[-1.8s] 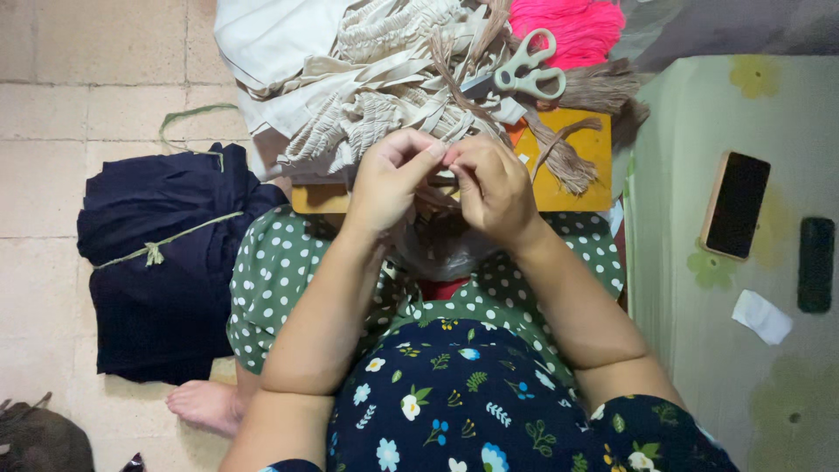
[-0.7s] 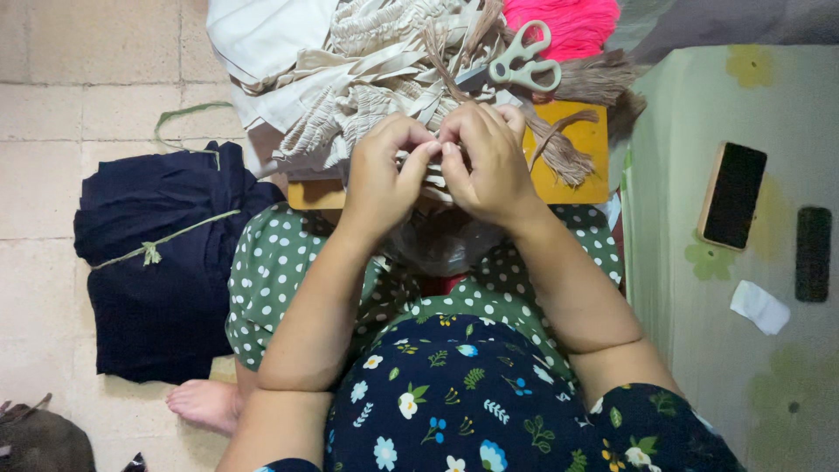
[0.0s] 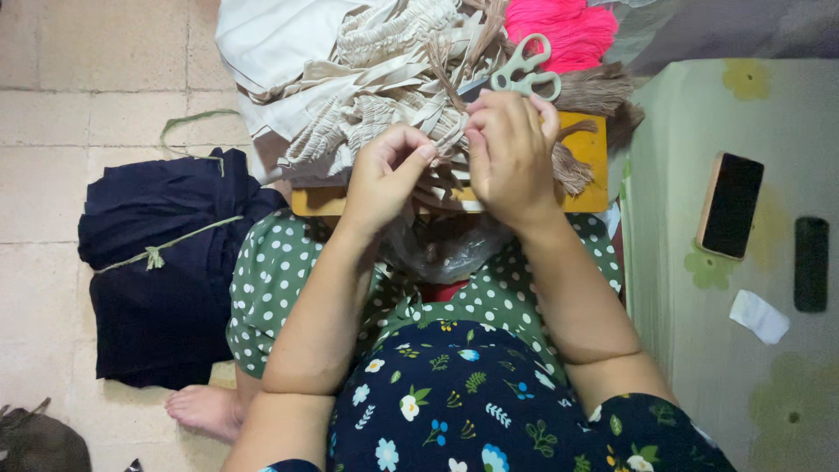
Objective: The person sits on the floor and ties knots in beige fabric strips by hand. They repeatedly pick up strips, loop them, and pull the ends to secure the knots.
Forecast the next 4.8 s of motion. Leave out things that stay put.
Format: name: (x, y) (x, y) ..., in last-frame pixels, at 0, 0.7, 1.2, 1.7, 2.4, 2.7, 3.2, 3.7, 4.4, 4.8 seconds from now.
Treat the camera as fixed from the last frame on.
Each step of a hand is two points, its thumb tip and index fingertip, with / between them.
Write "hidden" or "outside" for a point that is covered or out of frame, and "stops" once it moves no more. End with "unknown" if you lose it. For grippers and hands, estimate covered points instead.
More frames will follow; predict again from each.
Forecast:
beige fabric strip: (443, 190) (451, 199) (474, 195) (462, 198) (459, 198) stops
brown thread tassel: (435, 198) (444, 166) (488, 147) (452, 144) (474, 117) (484, 109) (470, 160) (474, 154) (472, 160) (471, 164)
left hand: (432, 147)/(436, 151) (427, 138)/(429, 154) (465, 170)/(466, 160) (442, 150)/(447, 148) (457, 150)/(448, 149) (440, 144)/(439, 143) (450, 159)/(456, 165) (443, 159)/(444, 148) (452, 158)/(452, 173) (447, 174)/(448, 165)
right hand: (466, 128)/(470, 133) (478, 127)/(478, 137) (506, 111)/(510, 116) (481, 110)/(461, 135) (492, 83)/(463, 102) (514, 103)/(513, 93) (470, 133)/(456, 134) (454, 153)/(458, 143) (458, 164)/(442, 126) (483, 150)/(462, 142)

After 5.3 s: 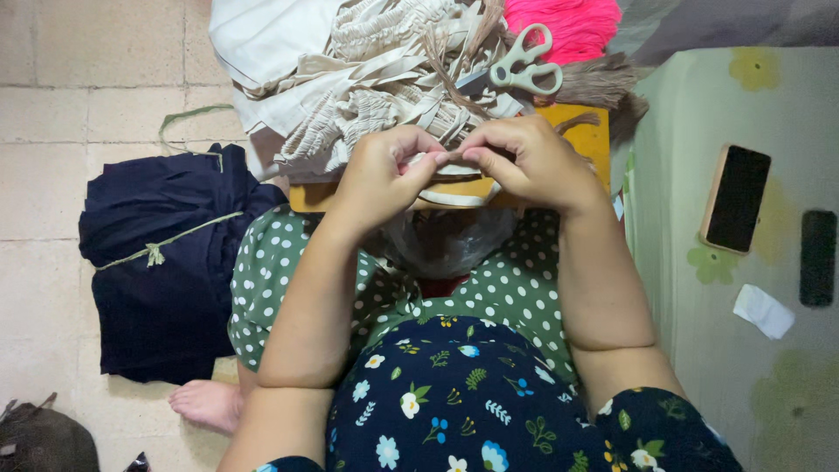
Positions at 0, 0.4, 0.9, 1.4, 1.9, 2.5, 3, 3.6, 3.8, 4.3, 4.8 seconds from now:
beige fabric strip: (454, 198) (448, 196) (446, 194) (445, 195) (441, 195) (438, 168) (438, 196) (446, 193) stops
brown thread tassel: (459, 156) (451, 147) (452, 146) (451, 152) (446, 153) (441, 166) (436, 178) hidden hidden hidden hidden
left hand: (438, 156)/(443, 155) (441, 161)/(443, 137) (440, 151)/(442, 143) (428, 152)/(435, 156) (426, 149)/(430, 155) (439, 128)/(451, 129) (435, 146)/(448, 167) (429, 145)/(434, 173) (433, 153)/(440, 176) (438, 151)/(432, 170) (442, 156)/(449, 173)
right hand: (465, 147)/(459, 155) (462, 151)/(459, 152) (441, 163)/(437, 120) (457, 159)/(451, 138) (449, 159)/(452, 156) (446, 139)/(442, 159) (432, 152)/(428, 131) (455, 124)/(442, 122) (455, 148)/(440, 121) (442, 153)/(451, 151) (449, 160)/(440, 158)

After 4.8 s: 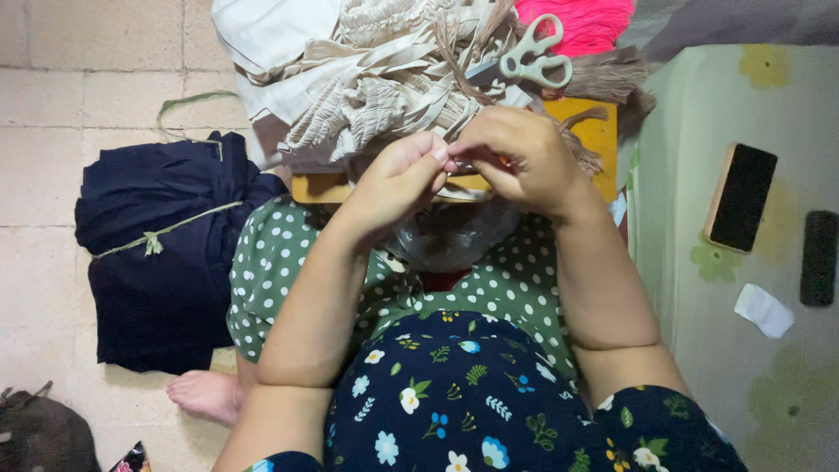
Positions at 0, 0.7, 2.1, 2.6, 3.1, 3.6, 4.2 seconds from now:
beige fabric strip: (455, 187) (451, 190) (462, 170) (448, 185) (440, 180) (454, 161) (445, 182)
left hand: (447, 150)/(454, 168) (422, 144)/(426, 153) (454, 157)/(451, 166) (430, 124)/(428, 137) (417, 118)/(422, 124) (447, 157)/(441, 151) (428, 128)/(436, 136)
right hand: (456, 154)/(447, 152) (450, 97)/(454, 84) (445, 123)/(453, 130) (451, 135)/(474, 135) (438, 138)/(433, 135) (439, 150)/(437, 148) (435, 137)/(446, 128)

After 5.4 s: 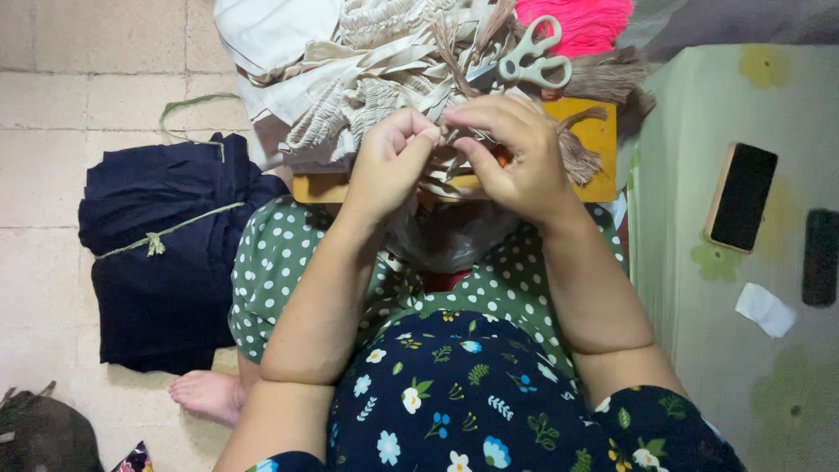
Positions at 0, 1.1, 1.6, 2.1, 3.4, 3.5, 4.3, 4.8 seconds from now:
beige fabric strip: (446, 181) (451, 175) (449, 181) (452, 181) (466, 176) stops
left hand: (434, 133)/(442, 139) (442, 151)/(444, 150) (437, 127)/(441, 133) (447, 132)/(451, 137) (456, 142)/(458, 139) (456, 146)/(461, 145) (458, 142)/(454, 141) (452, 134)/(455, 134)
right hand: (449, 138)/(446, 119) (452, 139)/(446, 141) (442, 149)/(460, 132) (458, 124)/(456, 129) (462, 128)/(456, 127) (482, 107)/(481, 88) (461, 142)/(467, 142) (459, 144)/(462, 145)

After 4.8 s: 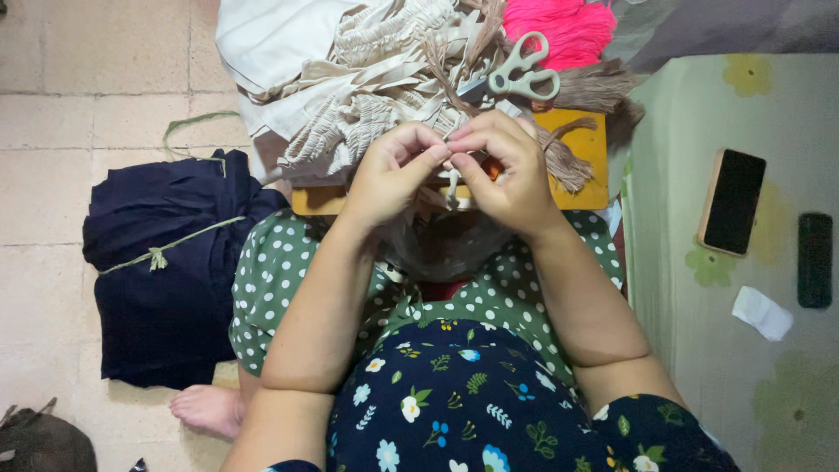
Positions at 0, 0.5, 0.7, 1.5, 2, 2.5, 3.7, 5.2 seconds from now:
beige fabric strip: (452, 184) (440, 183) (449, 182) (439, 176) (451, 183) (437, 193) (451, 184) (482, 153)
brown thread tassel: (430, 198) (421, 195) (424, 196) (417, 192) (426, 194) (418, 203) (430, 198) (559, 117)
left hand: (444, 145)/(447, 146) (435, 144)/(436, 147) (439, 145)/(442, 146) (434, 139)/(440, 141) (440, 149)/(445, 149) (441, 160)/(443, 166) (446, 153)/(444, 157) (444, 179)/(451, 168)
right hand: (450, 155)/(453, 156) (452, 151)/(448, 130) (450, 142)/(450, 141) (457, 139)/(461, 145) (451, 145)/(459, 143) (439, 169)/(445, 169) (453, 151)/(458, 149) (530, 112)/(538, 95)

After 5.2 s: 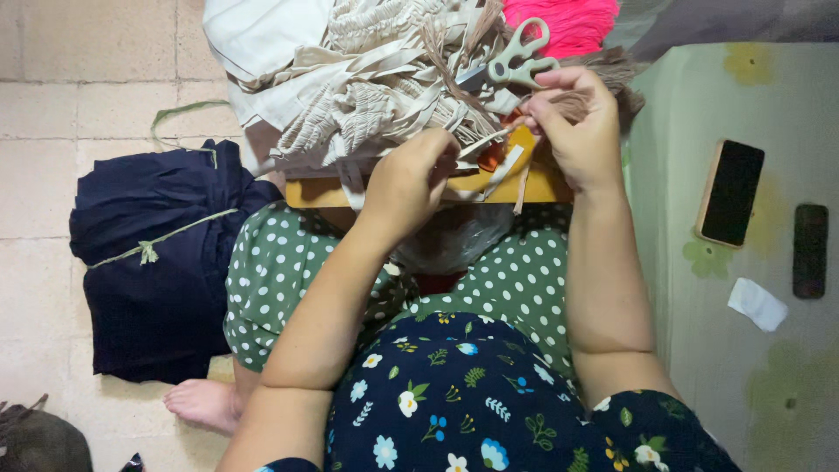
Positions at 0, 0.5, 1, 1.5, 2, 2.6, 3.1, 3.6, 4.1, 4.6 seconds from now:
beige fabric strip: (482, 143) (500, 170) (473, 178) stops
brown thread tassel: (564, 105) (551, 104) (582, 110) stops
brown thread tassel: (443, 71) (443, 71) (443, 71) (445, 63) (479, 46) (395, 32) (444, 60) (441, 70) (402, 58) (407, 79)
left hand: (442, 170)/(450, 158) (452, 195)/(450, 181) (449, 189)/(444, 176) (447, 177)/(439, 171) (470, 105)/(481, 111) (394, 45)/(409, 62) (439, 93)/(457, 81) (424, 88)/(442, 96) (387, 78)/(403, 97) (403, 83)/(417, 101)
right hand: (531, 100)/(539, 83) (543, 115)/(544, 101) (489, 160)/(493, 150) (447, 88)/(456, 83) (469, 63)/(472, 67) (485, 64)/(479, 61) (452, 87)/(450, 81) (450, 83)/(457, 94) (515, 57)/(522, 72) (456, 48)/(456, 51)

